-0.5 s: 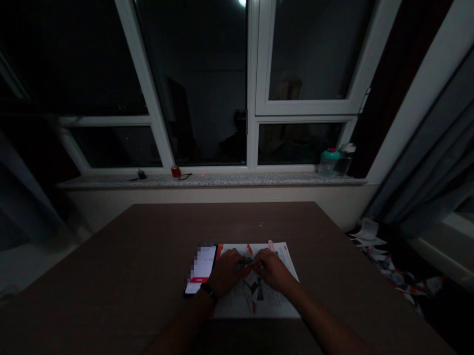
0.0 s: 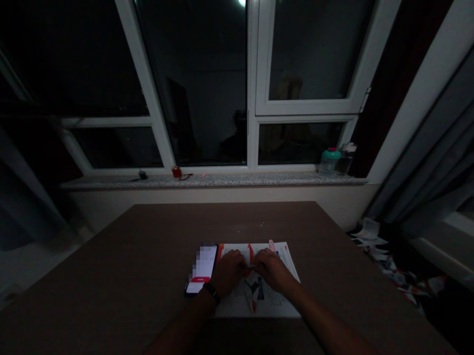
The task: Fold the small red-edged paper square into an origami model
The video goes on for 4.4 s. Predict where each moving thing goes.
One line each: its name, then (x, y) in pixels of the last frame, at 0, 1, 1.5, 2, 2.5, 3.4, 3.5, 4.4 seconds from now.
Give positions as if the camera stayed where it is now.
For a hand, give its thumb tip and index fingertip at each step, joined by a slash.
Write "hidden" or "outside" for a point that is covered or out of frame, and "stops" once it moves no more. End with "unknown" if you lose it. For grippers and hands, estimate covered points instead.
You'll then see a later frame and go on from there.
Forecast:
left hand: (249, 268)/(244, 270) (248, 266)/(242, 269) (242, 266)/(246, 271) (247, 277)/(248, 273) (245, 278)/(248, 275) (246, 272)/(251, 265) stops
right hand: (256, 266)/(257, 270) (258, 264)/(256, 269) (257, 265)/(256, 272) (258, 274)/(254, 270) (258, 274)/(257, 278) (259, 270)/(252, 264) (259, 271)/(253, 267) (261, 269)/(253, 260)

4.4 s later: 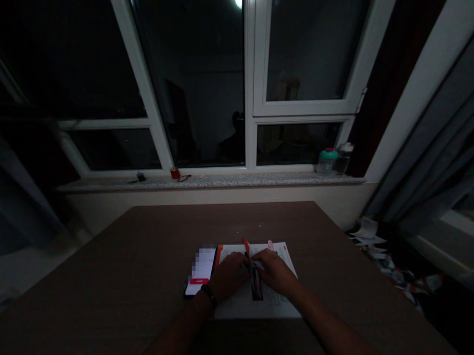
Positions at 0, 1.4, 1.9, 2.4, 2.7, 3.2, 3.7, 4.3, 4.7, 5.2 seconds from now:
red-edged folded printed paper: (252, 270) (249, 269) (249, 271) (249, 273) (250, 272) (251, 272) (251, 278) stops
left hand: (248, 274)/(250, 267) (242, 270)/(243, 261) (243, 266)/(244, 263) (243, 266)/(242, 266) (245, 264)/(244, 267) (243, 263)/(243, 266) (244, 267)/(247, 272) (245, 270)/(248, 269) stops
right hand: (261, 270)/(253, 261) (257, 265)/(256, 258) (256, 266)/(255, 264) (257, 266)/(256, 266) (256, 265)/(257, 268) (256, 262)/(258, 267) (257, 264)/(253, 269) (255, 274)/(251, 266) stops

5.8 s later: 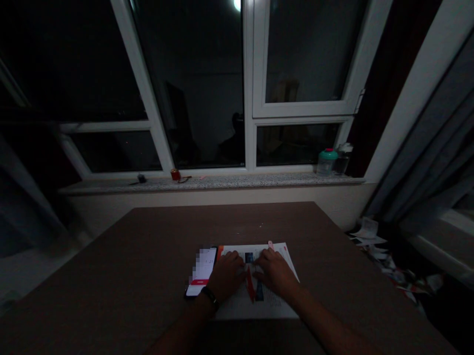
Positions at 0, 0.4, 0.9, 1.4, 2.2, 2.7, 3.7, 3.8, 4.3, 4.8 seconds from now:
left hand: (245, 271)/(244, 270) (246, 270)/(243, 272) (248, 272)/(244, 271) (249, 268)/(252, 269) (252, 282)/(253, 265) (251, 267)/(248, 267) (253, 265)/(245, 269) (253, 264)/(245, 269) (256, 264)/(248, 266) (251, 267)/(248, 267)
right hand: (256, 275)/(254, 267) (258, 273)/(254, 267) (258, 271)/(253, 266) (257, 266)/(251, 265) (268, 277)/(253, 266) (256, 267)/(257, 269) stops

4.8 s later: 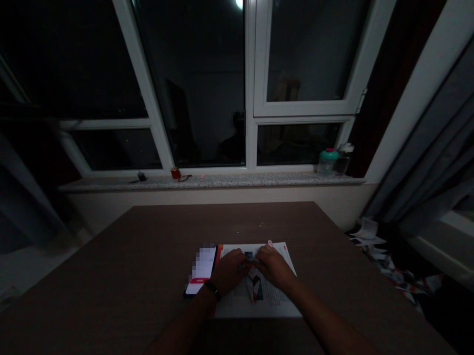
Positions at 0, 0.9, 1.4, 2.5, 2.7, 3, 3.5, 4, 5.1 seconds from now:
left hand: (250, 266)/(247, 266) (243, 267)/(248, 269) (243, 274)/(249, 270) (246, 278)/(246, 270) (246, 274)/(245, 266) (247, 269)/(250, 266) (246, 273)/(251, 266) (249, 275)/(247, 270) (249, 269)/(247, 273)
right hand: (256, 264)/(257, 266) (260, 268)/(258, 272) (260, 271)/(258, 271) (258, 276)/(257, 271) (257, 271)/(253, 265) stops

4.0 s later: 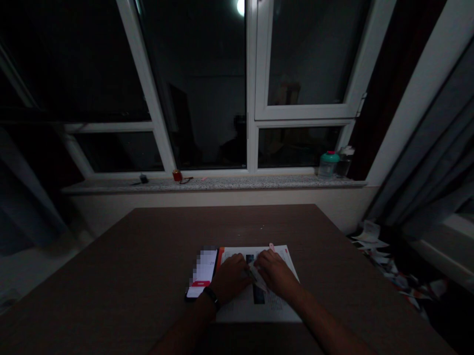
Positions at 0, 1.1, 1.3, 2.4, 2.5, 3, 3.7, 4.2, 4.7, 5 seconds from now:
red-edged folded printed paper: (257, 277) (254, 275) (254, 273) (253, 272) (253, 272) (254, 274) (252, 270) (253, 271) (254, 266) (253, 265)
left hand: (250, 278)/(248, 273) (250, 271)/(248, 275) (248, 271)/(250, 268) (251, 270)/(252, 264) (252, 270)/(252, 266) (252, 276)/(251, 275) (250, 278)/(254, 264) (251, 277)/(252, 269) (250, 274)/(247, 277) (247, 273)/(250, 271)
right hand: (261, 269)/(255, 267) (258, 272)/(258, 273) (258, 269)/(256, 271) (259, 271)/(257, 272) (259, 271)/(257, 274) (257, 279)/(257, 275) (259, 268)/(256, 268) (258, 270)/(256, 271) (258, 268)/(259, 265) (258, 274)/(254, 265)

